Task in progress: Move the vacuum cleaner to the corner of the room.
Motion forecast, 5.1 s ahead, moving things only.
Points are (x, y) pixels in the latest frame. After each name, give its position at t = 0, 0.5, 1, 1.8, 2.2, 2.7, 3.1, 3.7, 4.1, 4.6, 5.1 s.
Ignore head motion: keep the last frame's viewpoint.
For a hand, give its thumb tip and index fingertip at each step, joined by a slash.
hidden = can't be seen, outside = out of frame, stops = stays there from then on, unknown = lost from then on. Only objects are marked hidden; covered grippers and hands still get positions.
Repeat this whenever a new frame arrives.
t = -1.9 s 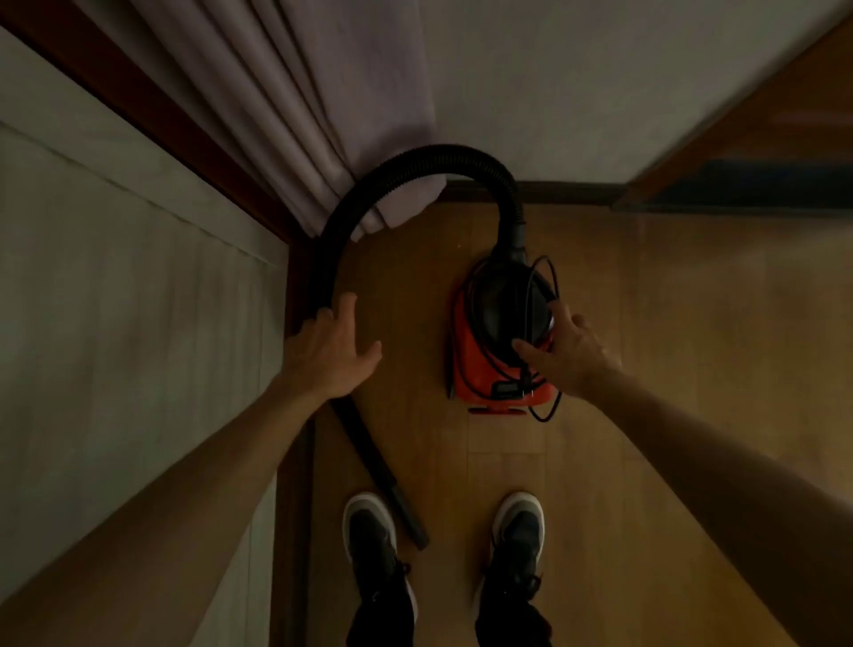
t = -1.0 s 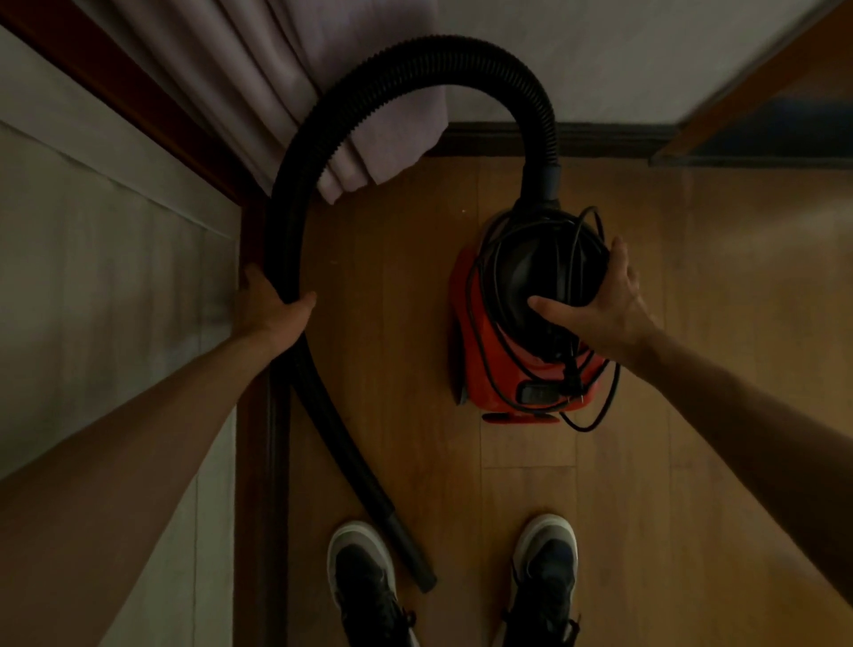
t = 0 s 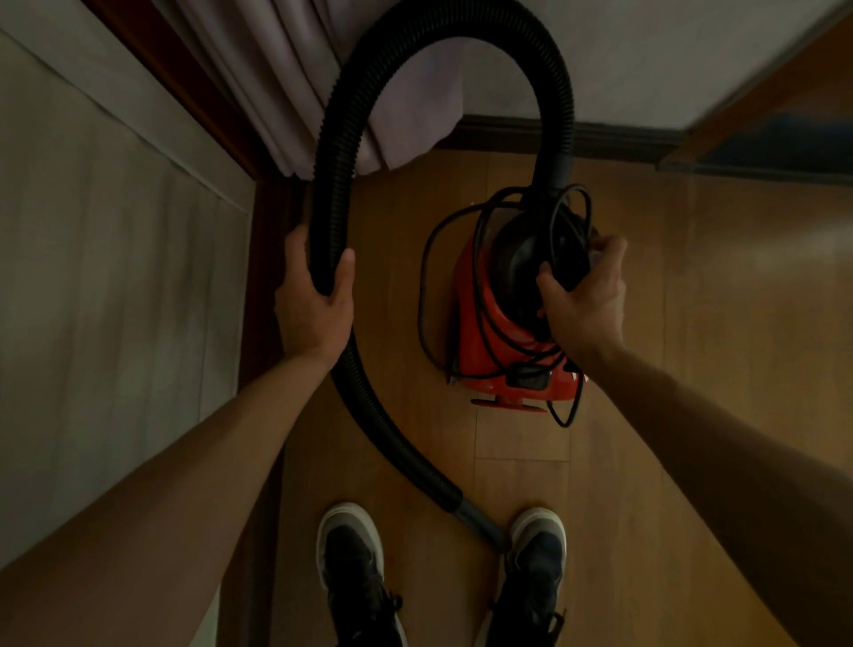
red and black vacuum cleaner: (522, 311) (554, 323) outside hidden hidden hidden hidden hidden hidden hidden hidden
black ribbed vacuum hose: (333, 180) (342, 139) hidden hidden hidden hidden hidden hidden hidden hidden hidden
left hand: (350, 244)/(320, 221) (359, 207)/(333, 189) unknown
right hand: (543, 266)/(580, 242) (573, 257)/(618, 230) outside unknown

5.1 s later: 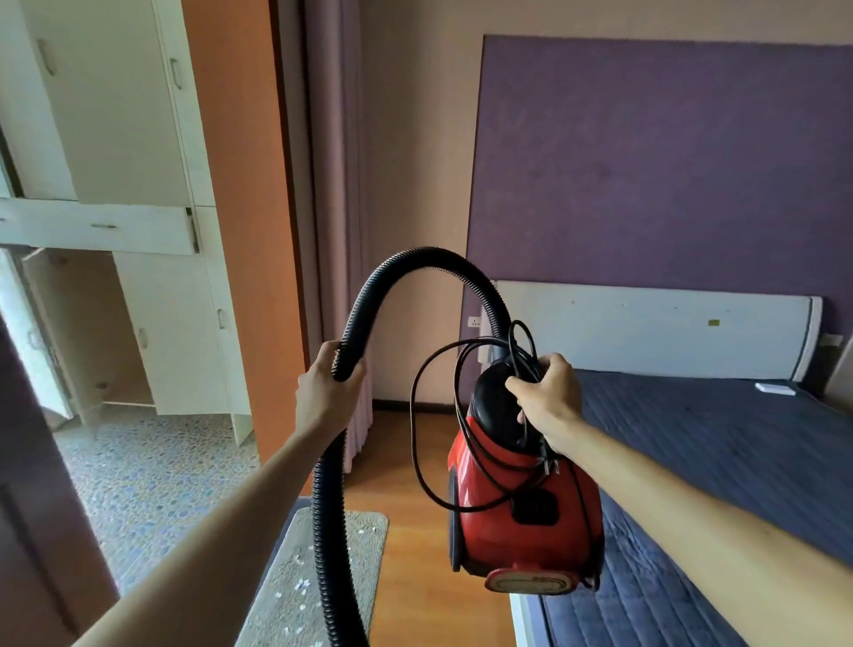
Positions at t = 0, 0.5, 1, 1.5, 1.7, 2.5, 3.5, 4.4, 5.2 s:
red and black vacuum cleaner: (524, 478) (491, 406) (489, 373) (495, 343) (490, 339) (442, 313) (405, 310) (402, 358) (401, 408)
black ribbed vacuum hose: (359, 324) (371, 288) (392, 273) (413, 260) (411, 259) (378, 253) (371, 255) (367, 305) (370, 375)
black power plug with cord: (549, 462) (503, 390) (500, 353) (504, 327) (499, 323) (450, 299) hidden hidden hidden
left hand: (361, 365)/(349, 349) (373, 318)/(366, 312) (393, 296)/(385, 290) (412, 281)/(405, 278) (410, 279)/(402, 275) (376, 275)/(371, 271) (353, 290)/(349, 286) (357, 349)/(351, 349) (372, 411)/(367, 416)
right hand: (513, 381)/(530, 371) (481, 335)/(495, 327) (481, 311)/(492, 305) (486, 294)/(493, 289) (480, 292)/(488, 288) (434, 278)/(438, 273) (392, 282)/(392, 281) (388, 337)/(386, 328) (389, 391)/(384, 386)

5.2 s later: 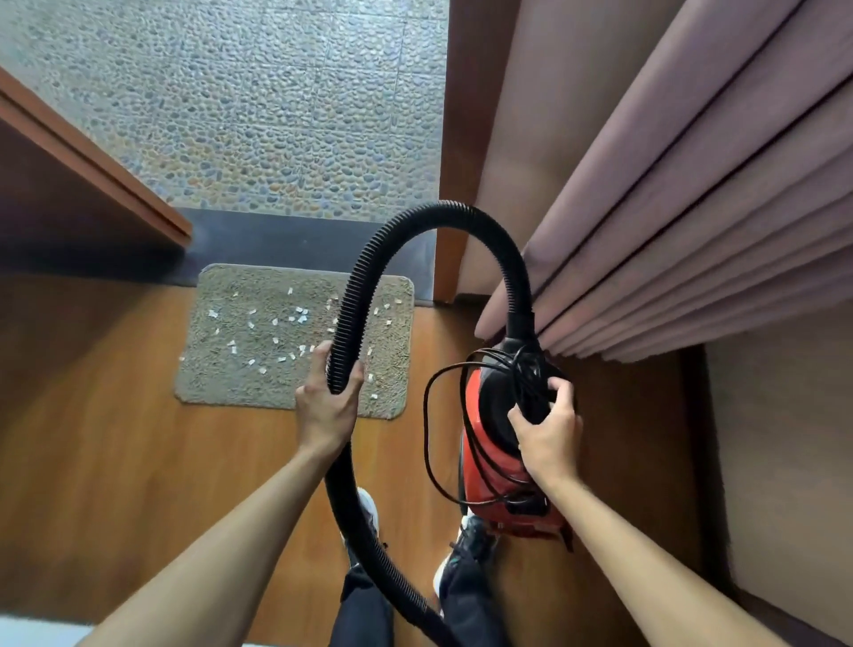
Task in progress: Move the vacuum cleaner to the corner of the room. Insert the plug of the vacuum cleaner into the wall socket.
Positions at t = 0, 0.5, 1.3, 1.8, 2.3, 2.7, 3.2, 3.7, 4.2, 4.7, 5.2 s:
red and black vacuum cleaner: (512, 447) (479, 450) (478, 432) (479, 418) stops
black ribbed vacuum hose: (350, 323) (381, 346) (400, 332) (392, 330) (388, 333) (386, 358) stops
left hand: (358, 360)/(343, 350) (384, 370)/(371, 360) (397, 354)/(387, 340) (388, 358)/(380, 344) (396, 369)/(374, 347) (402, 340)/(382, 311) (435, 253)/(397, 185) (586, 328)/(562, 232) (551, 350)/(577, 277) (561, 400)/(608, 342) (539, 435)/(578, 391)
right hand: (513, 408)/(539, 386) (479, 414)/(501, 403) (478, 401)/(495, 394) (480, 392)/(495, 388) (478, 399)/(505, 390) (473, 357)/(497, 315) (543, 276)/(571, 176) (686, 374)/(735, 265) (644, 455)/(719, 397) (622, 556)/(717, 529) (553, 584)/(635, 572)

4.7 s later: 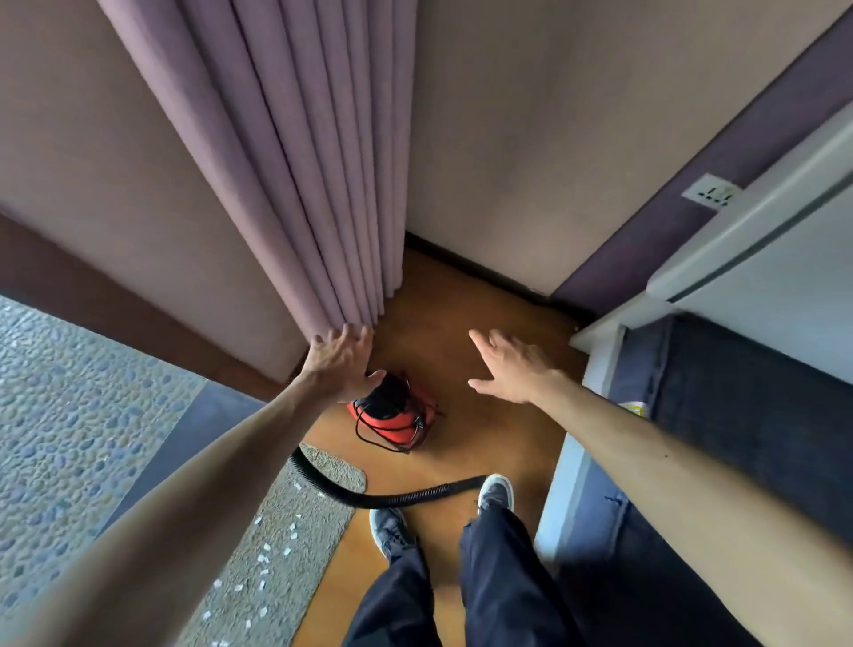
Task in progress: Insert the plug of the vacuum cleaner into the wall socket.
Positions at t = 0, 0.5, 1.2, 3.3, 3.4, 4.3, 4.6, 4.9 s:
black power plug with cord: hidden hidden hidden hidden (486, 406) (726, 252) outside outside
left hand: (386, 371)/(366, 327) (405, 388)/(390, 352) (422, 393)/(412, 361) (415, 392)/(418, 390) (431, 391)/(431, 388) (611, 334)/(613, 336) (704, 310)/(707, 313) (810, 269)/(830, 271)
right hand: (471, 379)/(474, 328) (482, 417)/(491, 370) (484, 440)/(490, 403) unknown

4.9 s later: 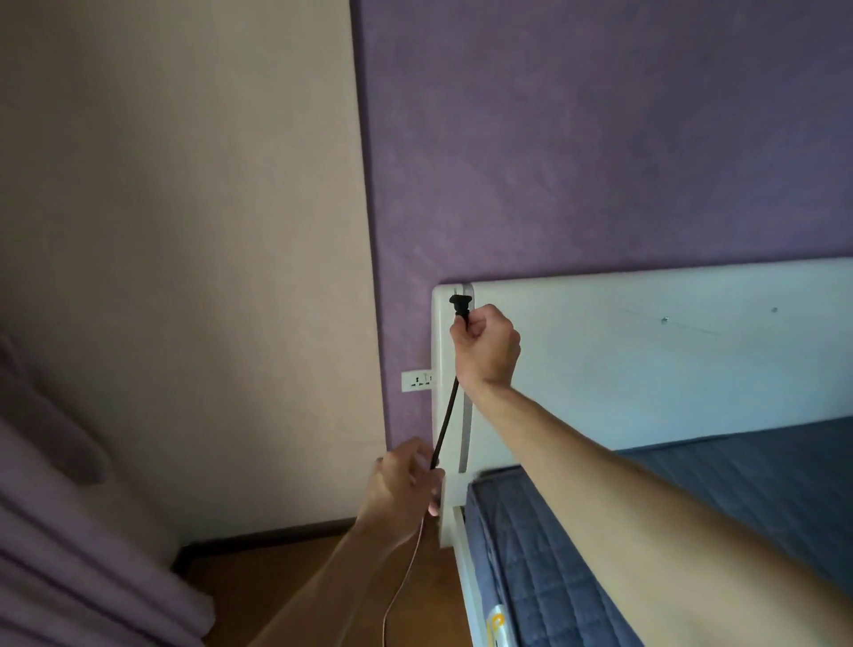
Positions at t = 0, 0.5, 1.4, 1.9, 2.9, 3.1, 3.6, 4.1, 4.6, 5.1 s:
black power plug with cord: (461, 303) (434, 169) (412, 267) (409, 352) (416, 390) stops
left hand: (430, 473)/(434, 474) (416, 366)/(414, 363) (402, 384)/(398, 379) (400, 448)/(400, 447) (413, 476)/(413, 477) (413, 476)/(413, 475) (412, 476)/(412, 474) (410, 470)/(410, 469) (398, 448)/(397, 448) (308, 388)/(274, 371)
right hand: (460, 320)/(463, 327) (438, 190)/(439, 200) (412, 276)/(416, 283) (407, 359)/(410, 364) (417, 396)/(419, 395) (419, 397)/(423, 394) (419, 398)/(425, 392) (416, 394)/(423, 387) (413, 386)/(413, 382) (344, 360)/(337, 330)

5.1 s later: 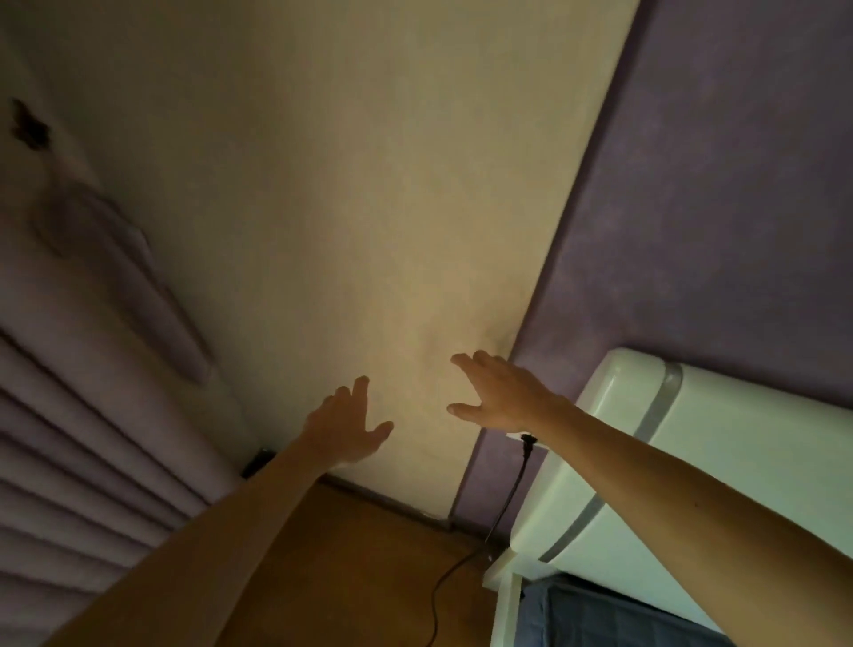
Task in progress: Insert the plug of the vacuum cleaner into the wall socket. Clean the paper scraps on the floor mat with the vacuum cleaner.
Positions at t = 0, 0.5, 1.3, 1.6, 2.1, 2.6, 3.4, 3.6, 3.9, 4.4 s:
left hand: (392, 419)/(364, 374) (85, 443)/(42, 379) outside outside outside outside outside outside outside outside
right hand: (448, 406)/(454, 355) (228, 388)/(238, 302) outside outside outside outside outside outside outside outside

